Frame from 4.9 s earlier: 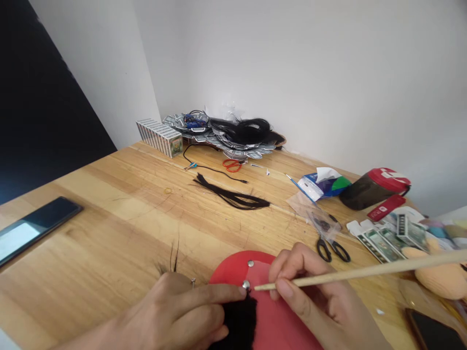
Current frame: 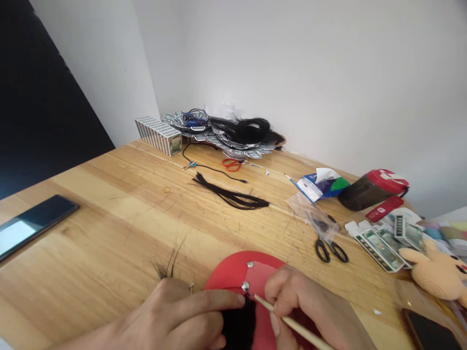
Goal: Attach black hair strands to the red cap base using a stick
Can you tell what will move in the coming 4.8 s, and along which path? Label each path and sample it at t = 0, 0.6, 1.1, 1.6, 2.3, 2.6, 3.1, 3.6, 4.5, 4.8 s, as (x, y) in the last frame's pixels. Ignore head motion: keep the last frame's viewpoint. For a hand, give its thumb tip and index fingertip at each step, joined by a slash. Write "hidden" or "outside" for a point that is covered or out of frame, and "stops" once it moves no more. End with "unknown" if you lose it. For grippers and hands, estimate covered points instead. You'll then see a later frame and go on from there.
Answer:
long wooden stick: hidden hidden (352, 325) (375, 313) (384, 302) (384, 295) (373, 281) (366, 291) (362, 293) (364, 311)
left hand: (222, 332)/(231, 324) (222, 331)/(230, 327) (221, 330)/(232, 324) (242, 300)/(230, 326) (246, 295)/(248, 317) (237, 305)/(237, 332) (219, 334)/(229, 346) (222, 316)/(247, 333) (215, 282)/(216, 312) (215, 275)/(214, 303)

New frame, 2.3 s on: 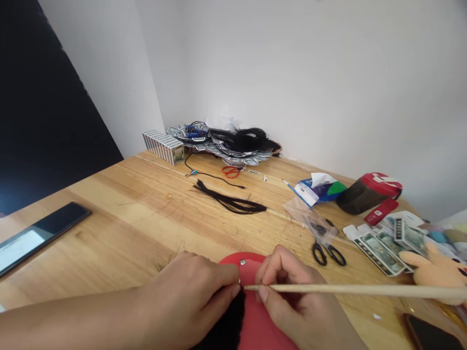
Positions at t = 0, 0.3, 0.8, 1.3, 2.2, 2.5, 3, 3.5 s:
long wooden stick: (356, 290) (355, 283) (346, 271) (341, 280) (337, 282) (337, 297) (341, 285) (339, 268)
left hand: (236, 287)/(239, 309) (228, 297)/(228, 321) (210, 319)/(220, 333) (214, 304)/(234, 317) (207, 273)/(208, 300) (208, 268)/(208, 294) (209, 268)/(216, 292) (212, 271)/(223, 294)
right hand: (263, 285)/(267, 295) (263, 280)/(266, 288) (260, 279)/(269, 283) (264, 282)/(272, 286) (263, 277)/(270, 288) (261, 284)/(266, 295) (262, 286)/(269, 296) (260, 269)/(269, 297)

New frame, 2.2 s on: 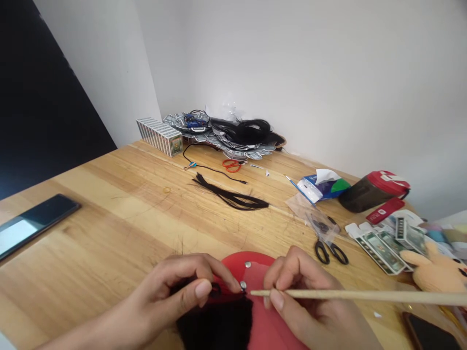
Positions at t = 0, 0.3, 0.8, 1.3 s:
long wooden stick: (359, 295) (360, 313) (366, 299) (365, 281)
left hand: (212, 281)/(213, 311) (212, 275)/(212, 302) (214, 275)/(220, 301) (217, 280)/(228, 303)
right hand: (271, 284)/(281, 297) (270, 290)/(277, 305) (271, 294)/(280, 307) (271, 277)/(281, 308)

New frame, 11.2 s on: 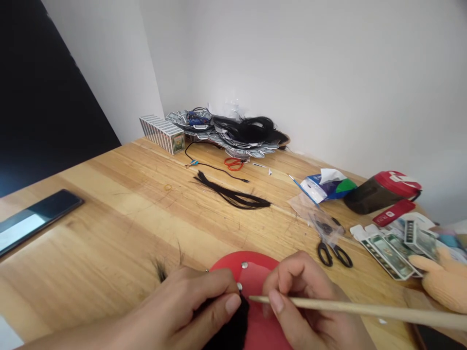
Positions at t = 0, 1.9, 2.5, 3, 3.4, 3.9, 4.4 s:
long wooden stick: (358, 308) (347, 272) (346, 292) (347, 295) (347, 294) (346, 295) (347, 280)
left hand: (238, 301)/(228, 326) (215, 317)/(235, 346) (215, 320)/(240, 334) (218, 314)/(238, 331) (218, 311)/(239, 329) (217, 308)/(233, 329) (213, 303)/(231, 328)
right hand: (274, 282)/(278, 301) (273, 271)/(276, 284) (273, 289)/(285, 300) (274, 280)/(284, 295) (274, 281)/(285, 298) (272, 283)/(286, 300) (270, 277)/(288, 291)

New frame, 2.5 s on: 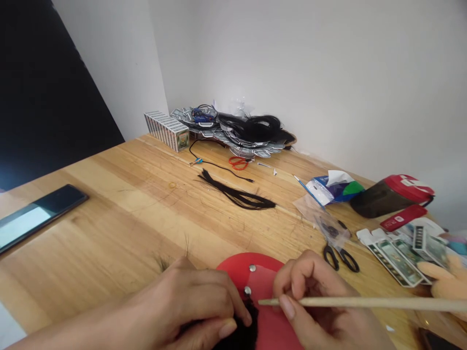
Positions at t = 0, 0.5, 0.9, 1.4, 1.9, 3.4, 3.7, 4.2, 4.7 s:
long wooden stick: (363, 302) (365, 306) (366, 305) (365, 307) (367, 291) (377, 294) (375, 285) stops
small looped black hair strand: hidden hidden hidden (238, 314) hidden (227, 284) (227, 286) (230, 295) (231, 300)
left hand: (225, 327)/(252, 343) (227, 320)/(249, 339) (228, 317)/(251, 336) (227, 313)/(244, 337) (223, 308)/(244, 337) (225, 278)/(228, 306) (225, 280)/(228, 308) (229, 285)/(231, 316) (230, 291)/(230, 326)
right hand: (282, 294)/(297, 307) (285, 285)/(297, 303) (284, 286)/(298, 305) (282, 289)/(299, 308) (281, 283)/(301, 298) (283, 282)/(292, 305) (285, 283)/(292, 308) (283, 278)/(302, 320) (285, 275)/(306, 321)

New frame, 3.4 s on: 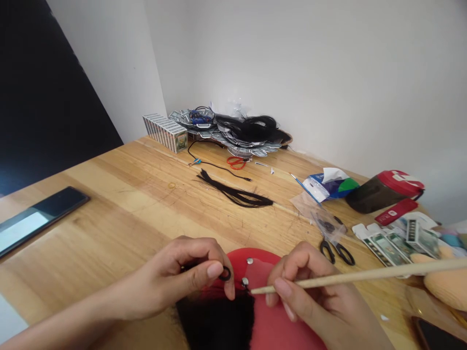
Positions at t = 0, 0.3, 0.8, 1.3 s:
small looped black hair strand: (225, 273) (225, 276) (228, 283) (229, 289)
left hand: (223, 267)/(226, 294) (223, 269)/(226, 297) (226, 273)/(229, 304) (227, 280)/(229, 312)
right hand: (277, 269)/(285, 291) (278, 271)/(286, 294) (277, 266)/(295, 304) (278, 263)/(298, 305)

